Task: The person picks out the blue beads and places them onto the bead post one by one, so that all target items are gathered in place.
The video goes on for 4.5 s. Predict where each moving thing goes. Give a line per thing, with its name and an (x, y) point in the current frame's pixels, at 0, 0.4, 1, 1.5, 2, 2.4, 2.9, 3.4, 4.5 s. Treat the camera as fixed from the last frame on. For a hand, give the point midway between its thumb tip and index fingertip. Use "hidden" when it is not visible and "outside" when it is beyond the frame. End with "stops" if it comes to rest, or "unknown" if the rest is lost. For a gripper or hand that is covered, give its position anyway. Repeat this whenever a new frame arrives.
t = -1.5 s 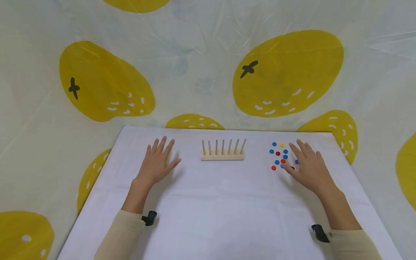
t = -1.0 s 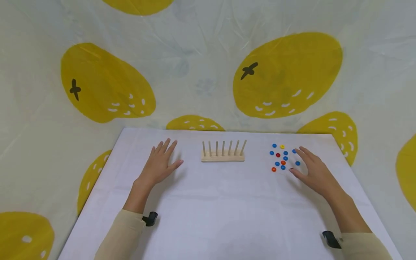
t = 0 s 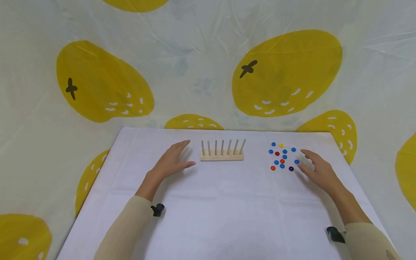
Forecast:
blue bead: (297, 162) (297, 162) (297, 162) (297, 162) (297, 161) (297, 161) (299, 158) (294, 147) (256, 139)
left hand: (196, 152) (202, 152) (209, 154) stops
right hand: (303, 158) (303, 158) (303, 160) (301, 162) (301, 163) (301, 164) (304, 161) (298, 150) (260, 141)

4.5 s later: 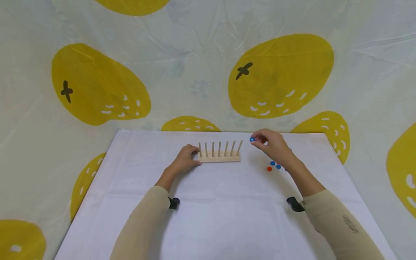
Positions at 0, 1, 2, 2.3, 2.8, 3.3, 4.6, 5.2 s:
blue bead: (252, 139) (219, 140) (200, 141) (199, 142) (199, 143) (199, 143) (201, 156) (201, 156)
right hand: (257, 141) (222, 142) (203, 142) (202, 144) (202, 144) (203, 145) (211, 141) (232, 147)

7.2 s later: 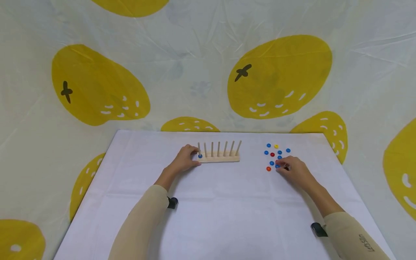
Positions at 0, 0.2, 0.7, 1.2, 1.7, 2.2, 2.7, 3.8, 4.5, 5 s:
blue bead: (278, 166) (277, 166) (277, 167) (278, 166) (280, 161) (275, 157) (259, 149) (220, 140) (205, 140) (199, 142)
right hand: (281, 168) (282, 168) (282, 168) (282, 168) (284, 164) (279, 158) (263, 151) (224, 141) (208, 141) (202, 144)

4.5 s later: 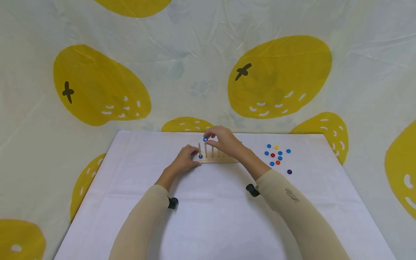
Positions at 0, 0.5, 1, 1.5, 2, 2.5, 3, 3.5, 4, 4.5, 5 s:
blue bead: (205, 139) (199, 142) (199, 143) (199, 143) (200, 155) stops
right hand: (209, 141) (202, 144) (202, 144) (202, 145) (203, 144) (207, 142) (227, 145) (254, 154) (274, 161) (276, 164) (276, 165)

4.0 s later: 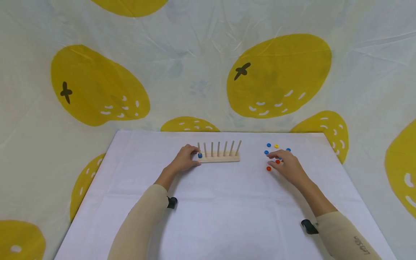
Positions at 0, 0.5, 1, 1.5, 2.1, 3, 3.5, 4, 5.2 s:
blue bead: (272, 163) (272, 163) (272, 163) (272, 163) (273, 162) (262, 155) (248, 150) (228, 146) (200, 140)
right hand: (273, 161) (276, 164) (275, 164) (275, 165) (277, 164) (266, 157) (251, 152) (231, 148) (203, 142)

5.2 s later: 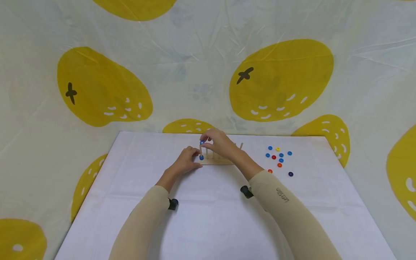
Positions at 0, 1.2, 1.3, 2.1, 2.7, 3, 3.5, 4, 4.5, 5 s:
blue bead: (202, 142) (200, 145) (200, 145) (201, 156) stops
right hand: (205, 144) (203, 147) (203, 148) (208, 145) (228, 146) (241, 148) (271, 149) (287, 155) (287, 160) (285, 161)

